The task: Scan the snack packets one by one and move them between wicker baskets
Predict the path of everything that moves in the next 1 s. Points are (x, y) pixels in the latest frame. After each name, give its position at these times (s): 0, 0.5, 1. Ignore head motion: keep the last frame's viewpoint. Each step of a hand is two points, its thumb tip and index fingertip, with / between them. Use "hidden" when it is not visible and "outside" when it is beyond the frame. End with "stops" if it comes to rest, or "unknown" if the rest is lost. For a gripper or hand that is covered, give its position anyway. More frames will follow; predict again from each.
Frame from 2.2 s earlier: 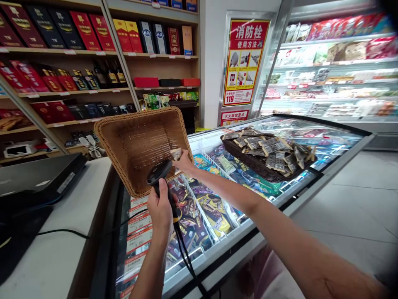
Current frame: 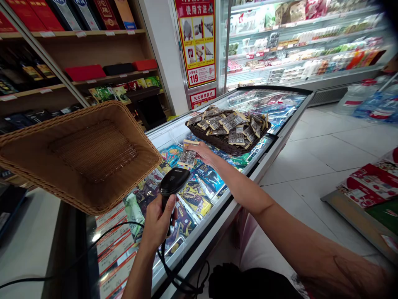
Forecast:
clear snack packet with tan edges: (188, 154) (195, 138) (236, 101)
right hand: (183, 148)/(188, 147) (187, 137)/(191, 136) (233, 100)/(235, 100)

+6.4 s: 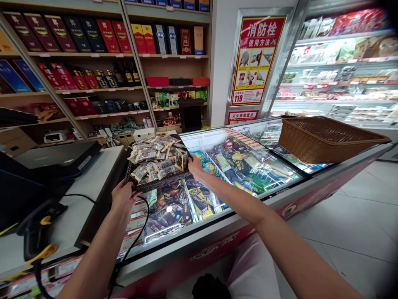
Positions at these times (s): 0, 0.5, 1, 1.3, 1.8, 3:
dark wicker basket of snack packets: (158, 161) (148, 160) stops
black handheld barcode scanner: (37, 226) (37, 226) (35, 230) (63, 194) (159, 170) (171, 174)
left hand: (136, 186)/(132, 175) (104, 185)/(97, 183) (58, 222)/(34, 232) (89, 192)/(79, 191) (170, 171)/(165, 171) (182, 178)/(176, 182)
right hand: (186, 156)/(183, 156) (178, 155)/(176, 157) (183, 157)/(186, 155) (187, 154)/(189, 150) (188, 158)/(187, 154) (196, 155)/(200, 150)

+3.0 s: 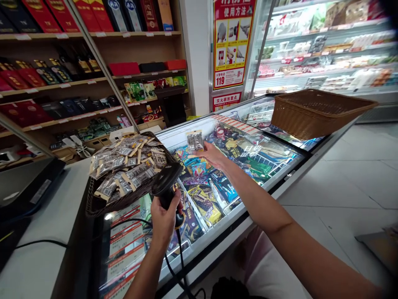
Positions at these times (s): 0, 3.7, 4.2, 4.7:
black handheld barcode scanner: (167, 189) (186, 165) (182, 165) (183, 166)
clear snack packet with tan edges: (195, 142) (198, 141) (216, 135) hidden
left hand: (182, 190)/(175, 194) (187, 171)/(188, 176) (182, 170)/(186, 171) (187, 177)/(187, 177)
right hand: (192, 155)/(196, 147) (203, 131)/(201, 134) (216, 134)/(214, 137) (221, 133)/(221, 133)

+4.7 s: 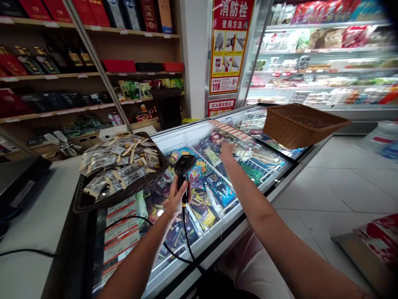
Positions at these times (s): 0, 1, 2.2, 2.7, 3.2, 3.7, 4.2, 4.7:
black handheld barcode scanner: (183, 171) (171, 176) (188, 184) (182, 182) (183, 182) (167, 182) (172, 181) (179, 179)
clear snack packet with tan edges: hidden (193, 145) (202, 149) hidden hidden hidden hidden hidden
clear snack packet with tan edges: hidden hidden hidden hidden hidden hidden (193, 148) (196, 157)
left hand: (188, 182)/(186, 181) (172, 185)/(176, 184) (191, 193)/(191, 199) (183, 190)/(186, 194) (187, 190)/(188, 197) (167, 193)/(175, 192) (174, 189)/(178, 192) (181, 188)/(183, 190)
right hand: (218, 139)/(218, 139) (182, 145)/(189, 143) (200, 142)/(204, 143) unknown

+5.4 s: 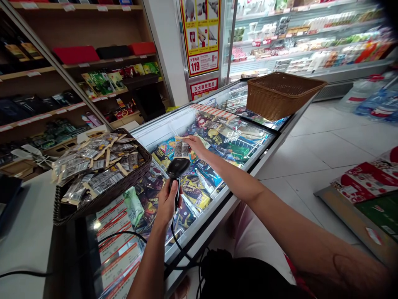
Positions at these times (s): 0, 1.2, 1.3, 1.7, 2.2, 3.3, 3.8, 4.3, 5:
black handheld barcode scanner: (177, 174) (151, 175) (147, 176) (147, 177) (164, 174) (178, 174) (177, 174) (175, 174) (173, 174)
clear snack packet with tan edges: hidden hidden hidden hidden (188, 147) (188, 142) (190, 143) (213, 129) (208, 128)
left hand: (178, 181)/(180, 189) (152, 184)/(161, 180) (148, 186)/(158, 182) (146, 186)/(158, 183) (162, 181)/(170, 184) (179, 181)/(182, 189) (177, 180)/(181, 188) (176, 181)/(180, 186) (173, 181)/(178, 187)
right hand: (180, 138)/(184, 143) (166, 136)/(164, 134) (143, 148)/(141, 146) (127, 149)/(131, 149) (189, 139)/(190, 139) (190, 132)/(188, 134) (191, 134)/(192, 133) (208, 130)/(209, 130) (206, 130)/(211, 124)

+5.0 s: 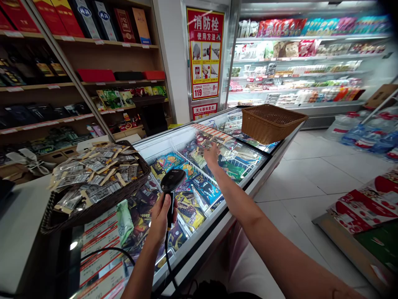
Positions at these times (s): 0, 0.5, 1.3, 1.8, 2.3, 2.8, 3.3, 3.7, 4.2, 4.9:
light brown wicker basket: (271, 123) (268, 123) (223, 114) (217, 114) stops
black handheld barcode scanner: (171, 187) (175, 189) (176, 190) (178, 190) stops
small bunch of snack packets: hidden hidden (205, 152) (205, 152) (206, 148) (210, 148) (214, 144) (217, 141) (213, 141) (214, 136)
left hand: (171, 194)/(174, 201) (174, 194)/(177, 204) (175, 197)/(178, 207) (177, 197)/(180, 208) (179, 198)/(182, 208) stops
right hand: (206, 148)/(210, 143) (262, 126)/(268, 120) (204, 127)/(205, 127) (195, 132)/(199, 130) (202, 146)/(211, 142) (205, 148)/(212, 147) unknown

